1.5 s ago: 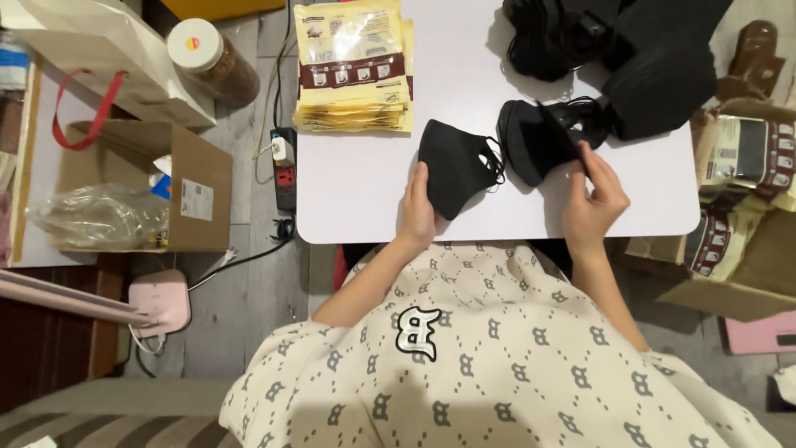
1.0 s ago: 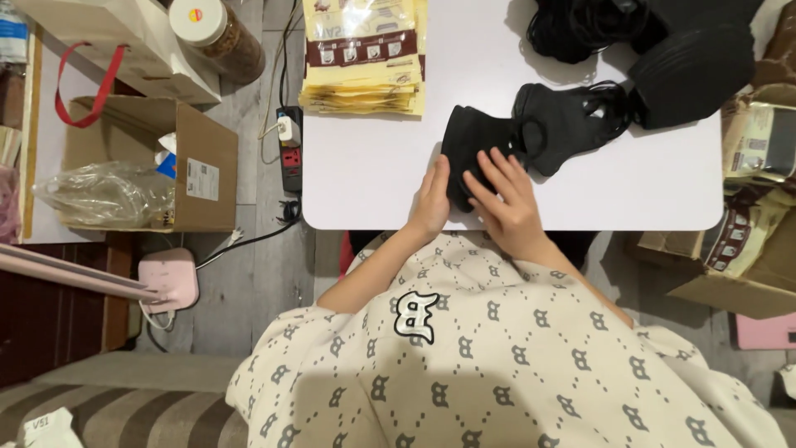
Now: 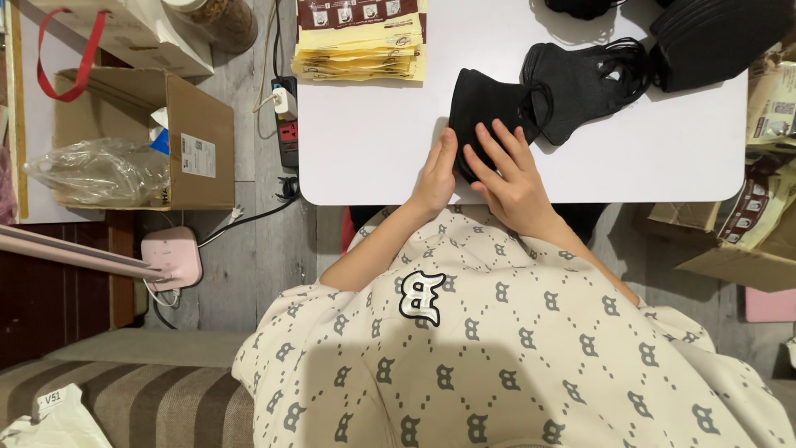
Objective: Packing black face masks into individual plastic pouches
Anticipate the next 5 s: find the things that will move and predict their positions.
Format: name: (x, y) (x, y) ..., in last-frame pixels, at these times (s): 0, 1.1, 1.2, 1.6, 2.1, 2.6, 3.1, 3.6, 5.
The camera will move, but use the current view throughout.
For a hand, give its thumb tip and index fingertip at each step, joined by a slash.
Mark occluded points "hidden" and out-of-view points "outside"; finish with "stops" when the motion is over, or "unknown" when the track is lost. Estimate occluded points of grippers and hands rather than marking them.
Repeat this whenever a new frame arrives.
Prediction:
black face mask: (572, 90) (572, 90) (573, 86) (575, 85) (486, 114) (485, 118) (485, 120) hidden hidden
left hand: (436, 143)/(458, 124) (440, 133)/(446, 112) (440, 133)/(446, 113) (443, 126)/(446, 107) (430, 134)/(445, 109) (441, 135)/(454, 108) (448, 130)/(455, 104) (433, 126)/(441, 104) (437, 126)/(447, 105)
right hand: (469, 185)/(461, 150) (561, 125)/(561, 102) (561, 126)/(564, 101) (580, 123)/(585, 92) (478, 168)/(475, 148) (468, 185)/(462, 161) (467, 191)/(462, 161) (540, 144)/(562, 105) (564, 131)/(560, 113)

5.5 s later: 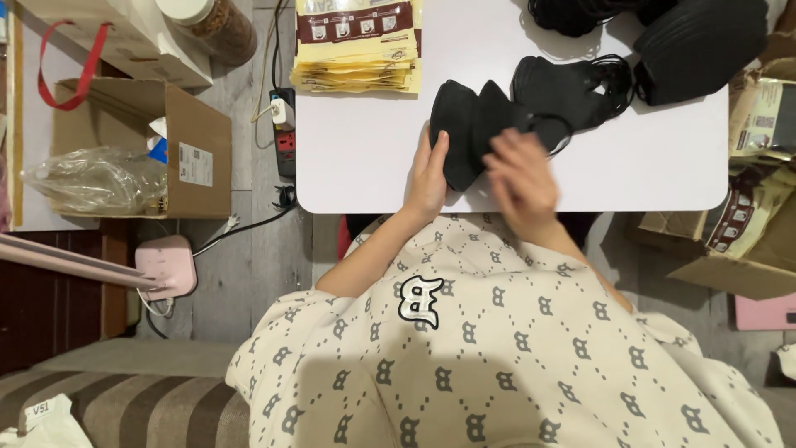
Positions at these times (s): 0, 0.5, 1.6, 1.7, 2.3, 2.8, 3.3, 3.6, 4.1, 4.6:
stack of black face masks: (458, 134) (474, 135) (458, 129) (459, 129) (460, 129) (454, 136) (465, 130) stops
black face mask: (507, 127) (482, 123) hidden hidden hidden hidden hidden hidden hidden hidden
black face mask: (560, 92) (560, 92) (560, 92) (559, 92) (565, 95) (473, 119) (474, 122) hidden hidden hidden
right hand: (497, 170)/(491, 158) (465, 184)/(456, 179) (535, 144)/(546, 114) (547, 138)/(546, 113) (568, 138)/(570, 106) (478, 164)/(459, 155) (463, 183)/(455, 160) (505, 154)/(520, 110) (534, 142)/(541, 114) (553, 135)/(549, 112)

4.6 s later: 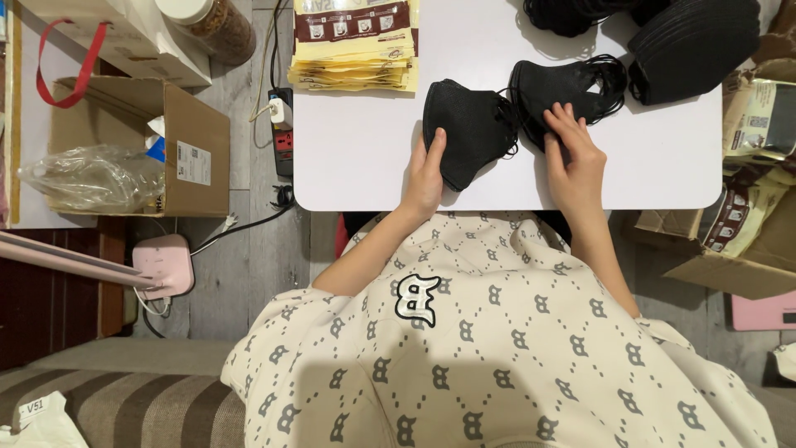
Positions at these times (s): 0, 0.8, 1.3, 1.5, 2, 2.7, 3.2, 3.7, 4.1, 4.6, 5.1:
black face mask: (555, 96) (491, 125) (478, 122) (477, 124) hidden hidden hidden hidden hidden hidden hidden
black face mask: hidden (552, 92) (552, 92) (552, 92) (552, 92) (552, 92) (549, 96) (562, 81) (480, 112) (476, 114) hidden
left hand: (431, 131)/(443, 115) (433, 133)/(442, 113) (422, 144)/(440, 126) (440, 134)/(451, 111) (449, 134)/(450, 111) (430, 132)/(437, 111) (433, 130)/(440, 109) (436, 126)/(441, 108) (433, 131)/(445, 106) (442, 136)/(450, 114) (438, 128)/(442, 110)
right hand: (549, 136)/(545, 112) (476, 174)/(455, 167) (458, 184)/(444, 172) (450, 203)/(445, 169) (519, 146)/(535, 110) (531, 136)/(539, 110) (548, 131)/(550, 125) (579, 120)/(580, 106) (456, 165)/(453, 150) (471, 183)/(463, 179) (525, 143)/(540, 111)

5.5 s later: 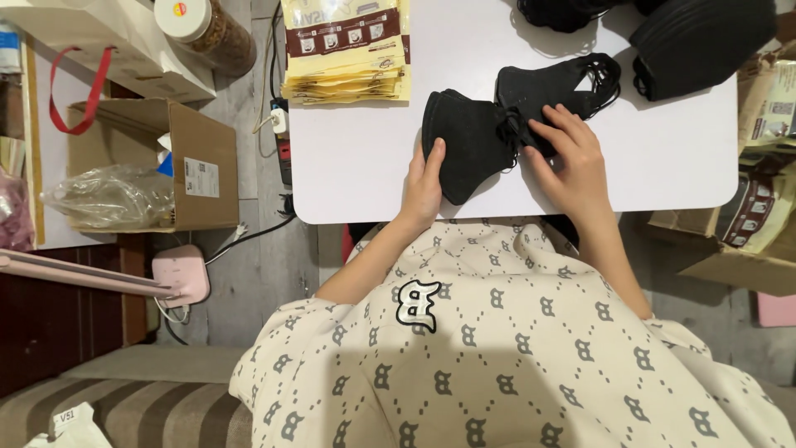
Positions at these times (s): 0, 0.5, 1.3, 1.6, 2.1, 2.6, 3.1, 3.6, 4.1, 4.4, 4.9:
black face mask: (544, 100) (543, 100) (499, 123) (570, 97) (560, 102) (477, 132) (472, 131) (485, 132) (474, 127) (581, 158) (475, 153)
left hand: (431, 141)/(438, 122) (430, 140)/(442, 123) (430, 143)/(436, 118) (428, 144)/(436, 120) (435, 143)/(442, 124) (414, 156)/(428, 136) (420, 151)/(434, 123) (421, 147)/(439, 124) (437, 146)/(439, 116) (439, 144)/(447, 121) (456, 156)/(460, 131)
right hand: (526, 146)/(530, 123) (550, 143)/(544, 116) (498, 159)/(493, 159) (559, 128)/(569, 140) (584, 129)/(591, 111) (455, 186)/(450, 174) (464, 187)/(460, 165) (513, 167)/(510, 136) (474, 174)/(468, 158) (610, 126)/(626, 101) (478, 127)/(504, 86)

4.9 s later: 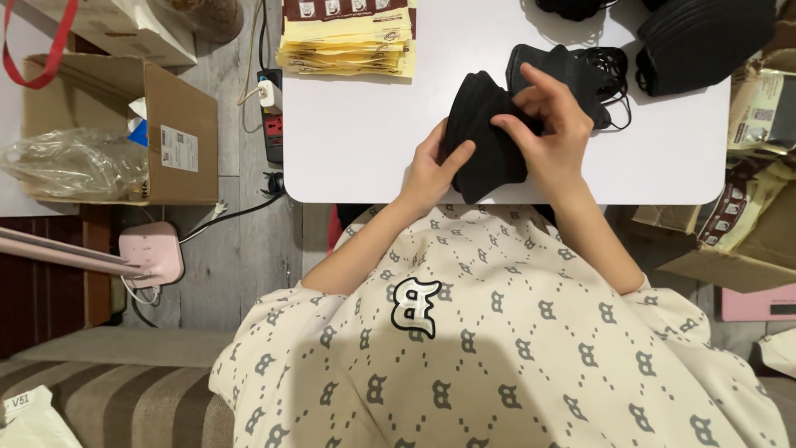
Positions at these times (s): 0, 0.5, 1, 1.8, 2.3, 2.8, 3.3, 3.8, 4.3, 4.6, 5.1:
stack of black face masks: (478, 138) (479, 139) (453, 115) (463, 120) (462, 124) (464, 124) (454, 121) (459, 121) (467, 123) stops
black face mask: (576, 80) (576, 80) (576, 80) (580, 82) (483, 125) (470, 124) hidden hidden hidden hidden hidden
black face mask: hidden hidden hidden hidden (556, 89) (556, 89) (556, 89) (560, 86) (581, 75) (485, 120) (479, 119)
left hand: (469, 142)/(472, 116) (470, 141)/(473, 125) (430, 117)/(434, 99) (431, 126)/(440, 108) (417, 131)/(436, 114) (444, 125)/(447, 111) (433, 113)/(441, 111) (438, 119)/(442, 107) (447, 125)/(451, 106) (424, 134)/(434, 113) (446, 128)/(451, 104)
right hand: (493, 113)/(527, 70) (488, 108)/(514, 66) (594, 93)/(622, 57) (581, 117)/(575, 100) (474, 170)/(461, 160) (489, 171)/(488, 153) (525, 135)/(542, 105) (556, 127)/(551, 103) (575, 130)/(578, 102) (463, 169)/(451, 154) (465, 195)/(458, 166)

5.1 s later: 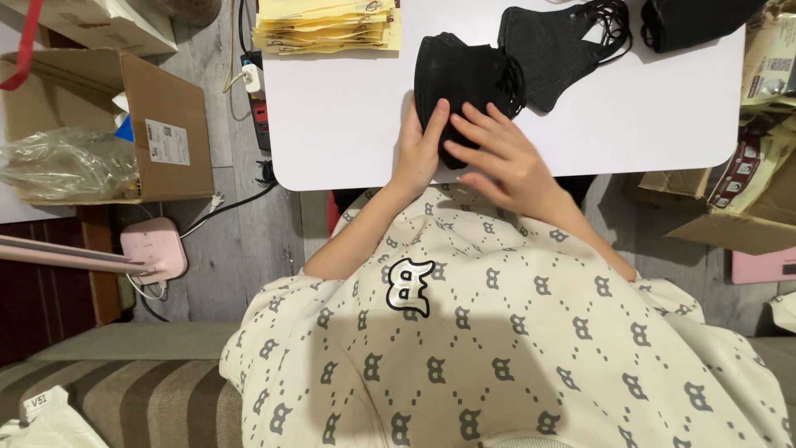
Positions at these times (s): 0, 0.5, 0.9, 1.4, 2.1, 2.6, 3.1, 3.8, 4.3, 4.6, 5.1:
stack of black face masks: (460, 95) (450, 93) (451, 93) (459, 99) (450, 95) (452, 97) (465, 111) (449, 97) (450, 97) (449, 97) (465, 107)
black face mask: (547, 52) (547, 52) (550, 46) (477, 95) hidden hidden hidden hidden hidden hidden hidden
black face mask: hidden hidden hidden (548, 54) (548, 54) (566, 42) (484, 114) hidden hidden hidden hidden
black face mask: hidden hidden hidden hidden hidden hidden (546, 54) (546, 54) (546, 54) (546, 51) (558, 125)
left hand: (436, 104)/(439, 77) (424, 95)/(430, 77) (424, 95)/(429, 77) (402, 116)/(422, 95) (418, 95)/(425, 81) (423, 98)/(427, 80) (430, 107)/(441, 87) (420, 101)/(425, 91) (420, 99)/(425, 87) (421, 98)/(426, 86) (438, 103)/(444, 80)
right hand: (457, 175)/(448, 144) (527, 101)/(545, 61) (556, 87)/(551, 63) (461, 165)/(452, 137) (539, 103)/(545, 71) (604, 66)/(608, 49) (488, 88)/(507, 7) (544, 89)/(570, 34) (553, 96)/(545, 87) (563, 92)/(553, 79) (610, 74)/(648, 26)

